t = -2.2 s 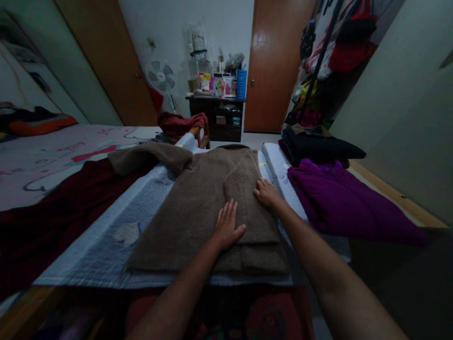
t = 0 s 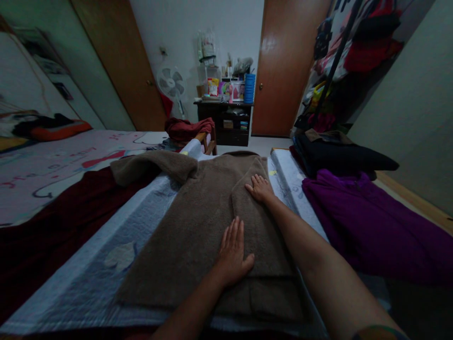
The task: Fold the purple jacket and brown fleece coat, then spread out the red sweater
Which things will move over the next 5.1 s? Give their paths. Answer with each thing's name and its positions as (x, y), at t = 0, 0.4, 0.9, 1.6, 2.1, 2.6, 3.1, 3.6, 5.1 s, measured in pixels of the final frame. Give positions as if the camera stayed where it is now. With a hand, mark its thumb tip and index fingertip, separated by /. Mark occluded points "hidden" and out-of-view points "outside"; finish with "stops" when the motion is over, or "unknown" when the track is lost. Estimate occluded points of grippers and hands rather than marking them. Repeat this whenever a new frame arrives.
brown fleece coat: (215, 219) (218, 221) (222, 217) (222, 214) (223, 214) (222, 216) (223, 219) (223, 221) (218, 219)
left hand: (250, 256)/(244, 223) (239, 214)/(238, 197) (241, 200)/(241, 187) (241, 201)/(241, 188) (241, 201)/(240, 188) (241, 201)/(241, 188) (240, 201)/(240, 188) (240, 201)/(240, 188) (250, 249)/(249, 227)
right hand: (245, 185)/(252, 177) (245, 186)/(245, 177) (244, 183)/(244, 177) (252, 173)/(258, 168) (249, 175)/(249, 171) (250, 173)/(252, 170) (247, 190)/(246, 180) (253, 197)/(258, 187) (269, 243)/(270, 225)

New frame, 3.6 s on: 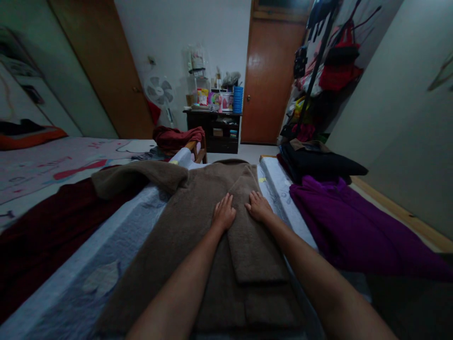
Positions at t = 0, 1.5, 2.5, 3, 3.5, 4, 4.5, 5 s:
brown fleece coat: (215, 230) (211, 229) (206, 235) (207, 233) (209, 230) (209, 232) (215, 238) (213, 236)
left hand: (232, 209)/(232, 196) (243, 258)/(241, 235) (191, 221)/(190, 207) (174, 185)/(161, 172) (175, 172)/(168, 173) (180, 181)/(181, 185) (215, 223)/(219, 214) (167, 248)/(164, 232)
right hand: (245, 204)/(249, 194) (261, 250)/(262, 232) (233, 226)/(232, 217) (234, 226)/(233, 216) (234, 226)/(233, 217) (234, 226)/(233, 217) (259, 212)/(260, 201) (248, 213)/(260, 201)

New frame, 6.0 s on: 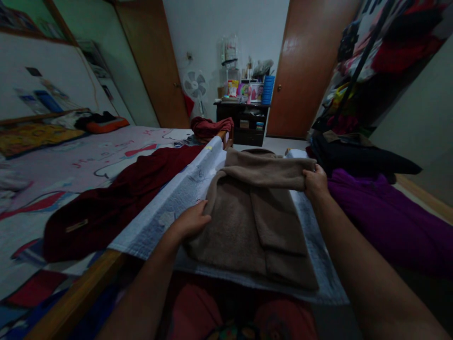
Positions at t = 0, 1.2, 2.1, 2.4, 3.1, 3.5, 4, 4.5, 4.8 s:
brown fleece coat: (251, 212) (260, 210) (264, 207) (263, 207) (264, 209) (264, 207) (262, 208) stops
right hand: (302, 171)/(305, 163) (331, 172)/(337, 159) (288, 224)/(292, 212) (274, 224)/(273, 210) (286, 192)/(276, 184) (294, 228)/(292, 231) (263, 226)/(264, 212) (245, 208)/(247, 202) (246, 204)/(250, 196)

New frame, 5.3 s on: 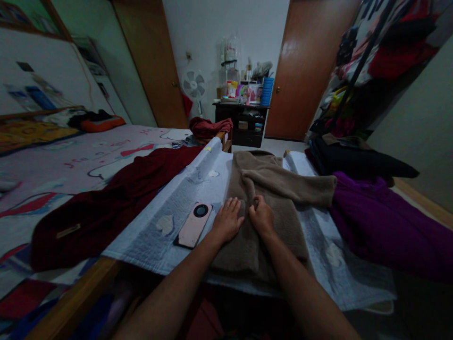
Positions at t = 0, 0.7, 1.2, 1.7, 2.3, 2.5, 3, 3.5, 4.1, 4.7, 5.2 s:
left hand: (242, 217)/(240, 203) (245, 220)/(243, 205) (243, 241)/(241, 219) (251, 220)/(250, 220) (251, 213)/(250, 202) (255, 216)/(256, 203) (255, 214)/(256, 203) (259, 242)/(254, 222) (249, 220)/(246, 224) (249, 230)/(253, 223) (253, 234)/(253, 216)
right hand: (253, 206)/(254, 199) (252, 209)/(247, 197) (248, 217)/(245, 205) (266, 245)/(258, 221) (283, 219)/(276, 213) (295, 207)/(291, 201) (269, 224)/(262, 215) (263, 230)/(260, 216) (262, 219)/(258, 207) (262, 219)/(258, 208) (266, 229)/(259, 218)

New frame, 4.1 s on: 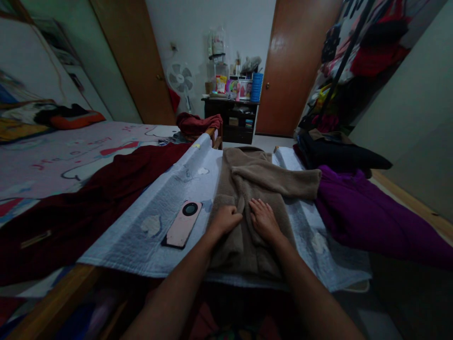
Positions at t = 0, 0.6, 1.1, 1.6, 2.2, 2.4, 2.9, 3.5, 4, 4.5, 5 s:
left hand: (239, 216)/(236, 220) (239, 226)/(243, 219) (243, 230)/(243, 212) (250, 240)/(248, 217) (230, 204)/(234, 195) (238, 206)/(237, 195) (237, 207)/(237, 195) (237, 206)/(236, 195) (240, 177)/(240, 170) (240, 180)/(234, 168) (245, 182)/(239, 174)
right hand: (252, 215)/(248, 203) (251, 214)/(248, 204) (255, 224)/(249, 213) (248, 208)/(243, 204) (239, 202)/(237, 194) (258, 189)/(255, 184) (301, 174)/(300, 169) (308, 163)/(309, 162) (306, 163)/(304, 162) (251, 173)/(247, 170) (263, 167)/(263, 170)

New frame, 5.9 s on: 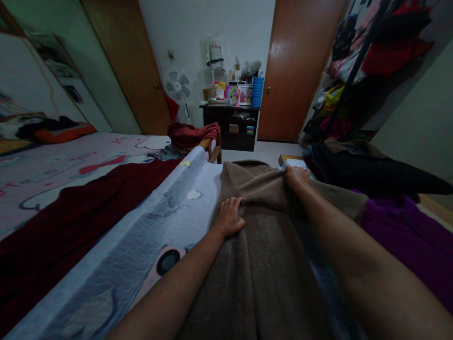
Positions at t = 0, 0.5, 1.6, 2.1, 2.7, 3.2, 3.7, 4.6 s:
brown fleece coat: (255, 236) (254, 236) (256, 233) (255, 229) (254, 230) (256, 229) (259, 227) (260, 225)
left hand: (240, 219)/(243, 199) (241, 219)/(243, 198) (246, 205)/(245, 201) (242, 202)/(242, 199) (243, 199)/(244, 197) (243, 197)/(240, 189) stops
right hand: (288, 171)/(287, 174) (257, 202)/(254, 197) (256, 192)/(256, 189) (256, 200)/(251, 194) (254, 196)/(251, 194) (255, 192)/(253, 195) (273, 182)/(274, 178) (276, 179)/(275, 179)

